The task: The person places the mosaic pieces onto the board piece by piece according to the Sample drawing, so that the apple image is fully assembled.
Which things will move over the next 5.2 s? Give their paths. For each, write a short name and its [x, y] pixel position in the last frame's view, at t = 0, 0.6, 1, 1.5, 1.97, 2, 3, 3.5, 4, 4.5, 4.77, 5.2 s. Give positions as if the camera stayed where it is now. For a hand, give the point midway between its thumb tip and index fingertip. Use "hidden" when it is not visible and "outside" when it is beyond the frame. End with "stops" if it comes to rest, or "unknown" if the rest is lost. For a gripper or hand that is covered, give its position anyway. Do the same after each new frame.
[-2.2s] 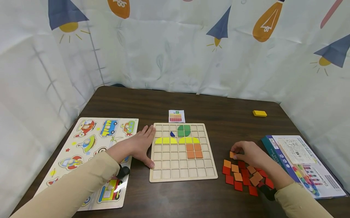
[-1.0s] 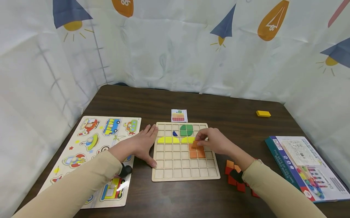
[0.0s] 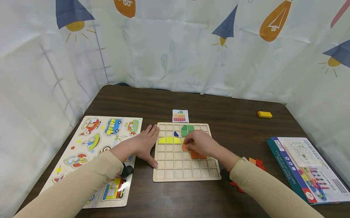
orange square tile: [231, 165] [231, 165] [231, 165] [231, 165] [231, 164] [231, 163] [222, 149] [193, 151] [186, 155] stops
right hand: [179, 148] [179, 149] [191, 147] [220, 155] [225, 163] [225, 163] [219, 151] [190, 152] [181, 156] [180, 158] [181, 160] [187, 155]

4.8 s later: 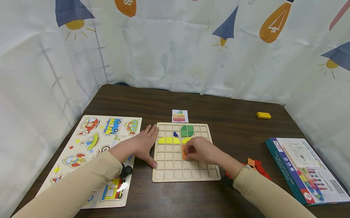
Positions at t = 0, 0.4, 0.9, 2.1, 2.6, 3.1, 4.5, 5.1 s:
orange square tile: [238, 170] [238, 170] [238, 170] [234, 159] [228, 152] [195, 145] [177, 148] [177, 148]
right hand: [180, 160] [187, 156] [220, 152] [229, 163] [225, 154] [192, 146] [171, 149] [172, 149]

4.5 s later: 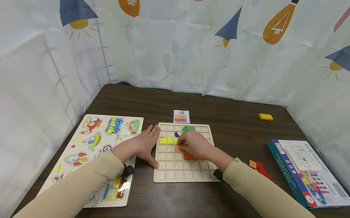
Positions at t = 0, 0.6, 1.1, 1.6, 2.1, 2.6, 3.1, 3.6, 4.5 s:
orange square tile: [253, 164] [253, 164] [253, 164] [253, 164] [253, 164] [250, 159] [228, 147] [189, 151] [179, 155]
right hand: [172, 149] [174, 150] [202, 146] [236, 157] [247, 165] [246, 162] [224, 150] [184, 154] [174, 156]

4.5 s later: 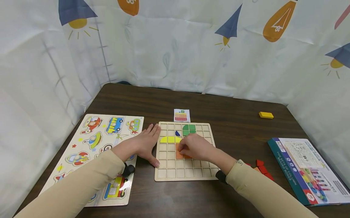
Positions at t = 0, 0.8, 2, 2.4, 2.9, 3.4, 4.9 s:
orange square tile: hidden hidden [255, 168] [254, 165] [249, 157] [209, 145] [171, 147]
right hand: [174, 155] [196, 151] [250, 169] [250, 166] [245, 159] [207, 147] [165, 148]

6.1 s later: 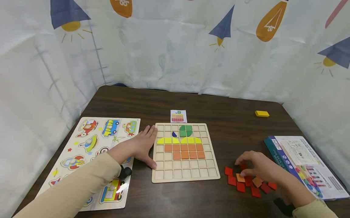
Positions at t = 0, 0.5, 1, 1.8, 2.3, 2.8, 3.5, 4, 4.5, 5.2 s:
orange square tile: [240, 177] [239, 173] [234, 163] [174, 153] [168, 155] stops
right hand: [233, 172] [234, 176] [230, 166] [170, 153] [162, 157] [163, 158] [183, 154] [228, 157] [253, 175] [254, 177]

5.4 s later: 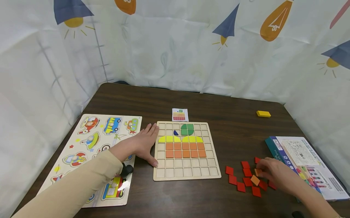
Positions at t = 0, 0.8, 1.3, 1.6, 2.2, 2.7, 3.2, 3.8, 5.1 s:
orange square tile: [258, 172] [230, 149] [185, 143] [167, 145] [161, 147] stops
right hand: [254, 175] [229, 151] [180, 145] [163, 145] [155, 146] [156, 146] [181, 149] [233, 165] [251, 180]

